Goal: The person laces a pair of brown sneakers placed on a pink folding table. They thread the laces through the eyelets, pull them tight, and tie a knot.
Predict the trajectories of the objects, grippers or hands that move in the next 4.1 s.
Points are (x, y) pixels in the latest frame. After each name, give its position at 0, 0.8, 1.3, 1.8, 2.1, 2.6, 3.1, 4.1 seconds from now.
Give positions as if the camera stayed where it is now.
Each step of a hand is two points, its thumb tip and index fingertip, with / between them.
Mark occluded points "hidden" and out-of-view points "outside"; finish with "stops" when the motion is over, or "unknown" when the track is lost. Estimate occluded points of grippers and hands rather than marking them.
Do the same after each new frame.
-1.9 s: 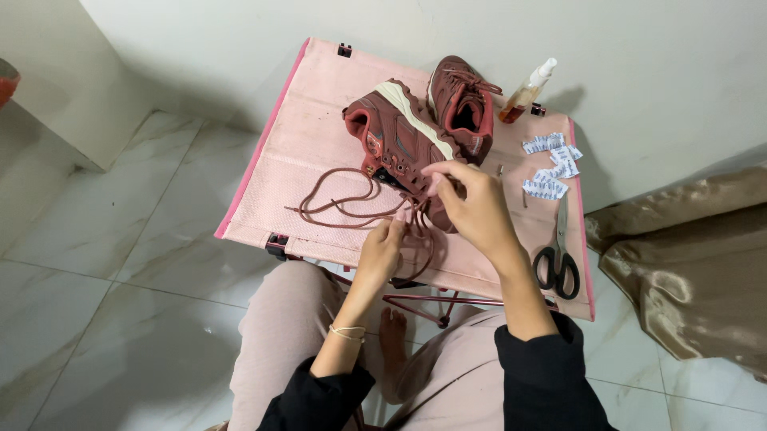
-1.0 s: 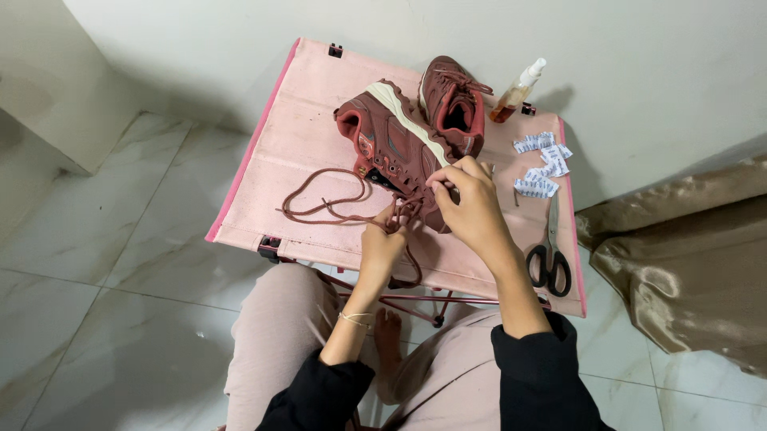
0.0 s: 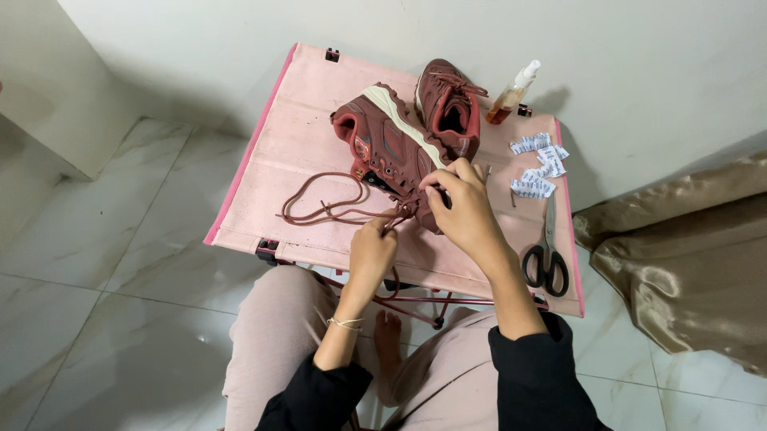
long maroon shoelace: (348, 210) (346, 207) (352, 202) (341, 213) (340, 213) (336, 212) (331, 213) (326, 204)
left hand: (395, 229)/(400, 215) (372, 229)/(382, 217) (343, 216)/(296, 176) (409, 213)/(409, 207) (407, 200)/(405, 204) (395, 198)/(400, 204) (382, 196)/(389, 199) (365, 193)/(378, 205)
right hand: (430, 191)/(425, 188) (422, 211)/(421, 191) (415, 223)/(410, 204) (419, 220)/(410, 192) (420, 222)/(411, 191) (409, 210)/(408, 202) (401, 213)/(402, 214) (380, 220)/(388, 223)

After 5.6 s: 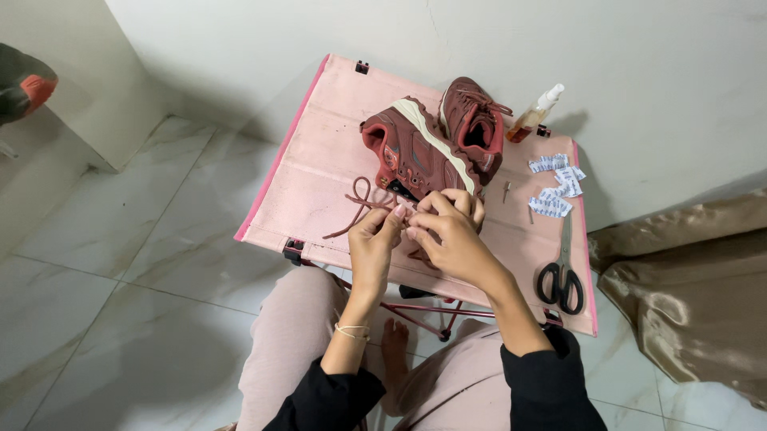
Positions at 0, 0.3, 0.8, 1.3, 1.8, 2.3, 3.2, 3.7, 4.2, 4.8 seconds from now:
long maroon shoelace: (369, 204) (388, 213) (393, 220) (408, 232) (398, 251) (405, 243) (423, 268) (436, 281) (436, 281) (431, 274)
left hand: (398, 206)/(406, 219) (382, 206)/(392, 211) (379, 202)/(390, 207) (393, 205)/(401, 210) (382, 198)/(392, 203) (375, 199)/(386, 201) (409, 214)/(414, 219) (432, 225)/(435, 231) (424, 229)/(427, 233) (399, 219)/(396, 218)
right hand: (413, 234)/(418, 235) (419, 249)/(423, 245) (423, 255)/(427, 258) (413, 239)/(418, 245) (408, 239)/(410, 226) (413, 249)/(420, 255) (469, 205)/(464, 201) (461, 209)/(456, 202) (460, 208)/(456, 203) (454, 218)/(453, 205)

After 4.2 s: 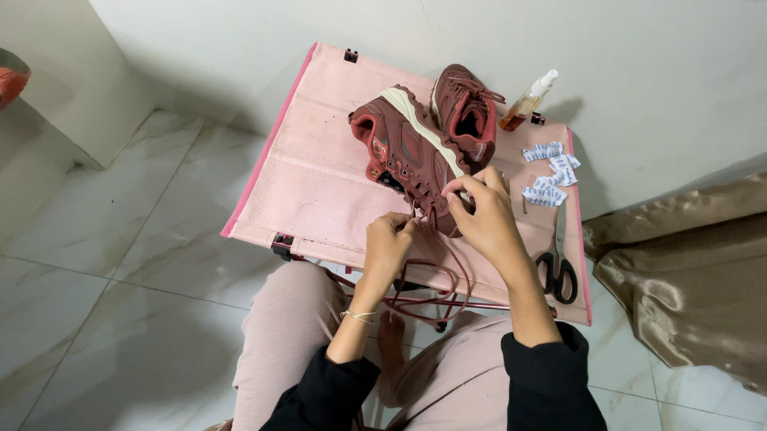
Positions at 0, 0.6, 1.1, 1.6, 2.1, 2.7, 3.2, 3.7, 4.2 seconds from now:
long maroon shoelace: (429, 273) (423, 266) (433, 268) (405, 249) (396, 237) (393, 211) (383, 206) (379, 207) (374, 199)
left hand: (416, 220)/(418, 224) (389, 211)/(387, 211) (432, 218)/(412, 208) (406, 209)/(408, 215) (381, 198)/(388, 203) (402, 221)/(399, 213) (394, 200)/(400, 203) (351, 188)/(358, 187) (390, 195)/(394, 198)
right hand: (451, 199)/(446, 194) (445, 209)/(443, 196) (436, 212)/(436, 204) (431, 214)/(433, 208) (410, 218)/(408, 213) (412, 209)/(405, 213) (408, 212)/(407, 220) (410, 218)/(412, 229) (404, 225)/(409, 228)

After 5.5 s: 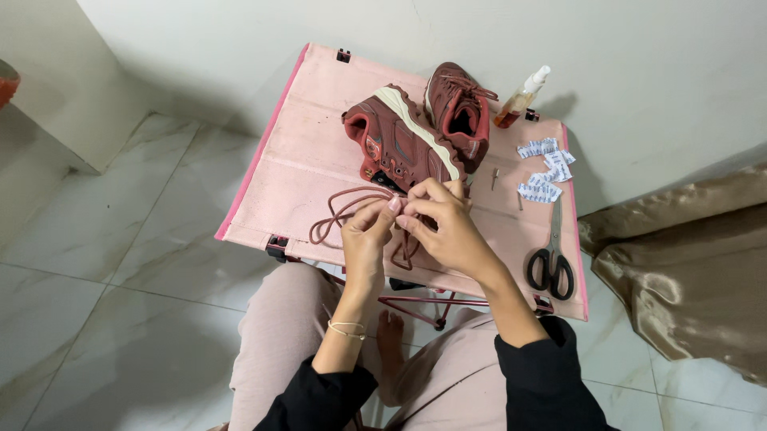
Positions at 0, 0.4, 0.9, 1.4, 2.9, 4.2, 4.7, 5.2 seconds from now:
maroon sneaker, partly unlaced: (404, 146) (404, 148) (405, 149) (404, 150) (404, 150) (401, 160) (408, 164) (408, 164)
long maroon shoelace: (367, 206) (383, 227) (401, 245) (404, 260) (400, 252) (384, 241) (384, 242) (402, 243)
left hand: (399, 196)/(404, 200) (360, 190)/(369, 191) (371, 195)/(379, 197) (378, 200)/(384, 202) (362, 193)/(368, 191) (379, 209)/(374, 210) (350, 200)/(352, 192) (374, 226)/(383, 202)
right hand: (400, 222)/(407, 225) (407, 250)/(406, 250) (398, 246)/(399, 250) (400, 243)/(400, 252) (407, 259)/(402, 261) (427, 198)/(435, 193) (437, 202)/(429, 185) (440, 213)/(446, 207)

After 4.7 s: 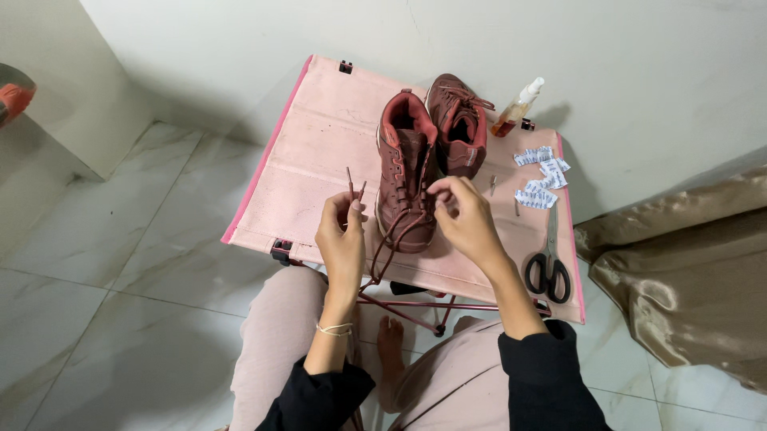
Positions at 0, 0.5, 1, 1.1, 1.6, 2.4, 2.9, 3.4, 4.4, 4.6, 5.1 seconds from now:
long maroon shoelace: (386, 245) (403, 246) (429, 238) (429, 240) (419, 216) (418, 235) (434, 247) (429, 251) (430, 254) (427, 253) (420, 256)
left hand: (352, 204)/(355, 197) (376, 230)/(385, 206) (385, 247)/(405, 224) (378, 241)/(405, 232) (358, 233)/(364, 213) (386, 228)/(389, 229) (416, 216)/(423, 208) (411, 215)/(413, 215) (435, 225)/(438, 224) (425, 225)/(427, 223) (424, 216)/(424, 228)
right hand: (437, 206)/(429, 190) (440, 217)/(446, 211) (516, 176)/(516, 167) (510, 183)/(519, 165) (399, 261)/(384, 262) (439, 239)/(428, 239) (421, 247)/(414, 257) (433, 219)/(436, 218) (435, 207)/(433, 205) (427, 208)/(424, 207) (422, 211)/(419, 211)

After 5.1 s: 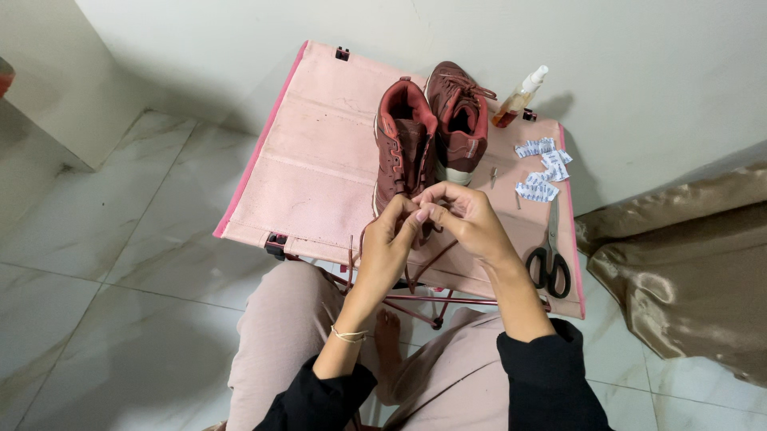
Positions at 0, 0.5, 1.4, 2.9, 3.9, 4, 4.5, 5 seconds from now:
long maroon shoelace: (419, 251) (423, 250) (428, 237) (418, 223) stops
left hand: (424, 209)/(424, 222) (423, 212)/(429, 223) (406, 212)/(410, 201) (412, 218)/(415, 207) (412, 215)/(427, 205) stops
right hand: (421, 204)/(418, 205) (437, 187)/(429, 189) (437, 218)/(434, 218) (418, 224)/(422, 232) (427, 219)/(427, 223) (427, 219)/(426, 221) (428, 219)/(424, 225) (428, 225)/(425, 227)

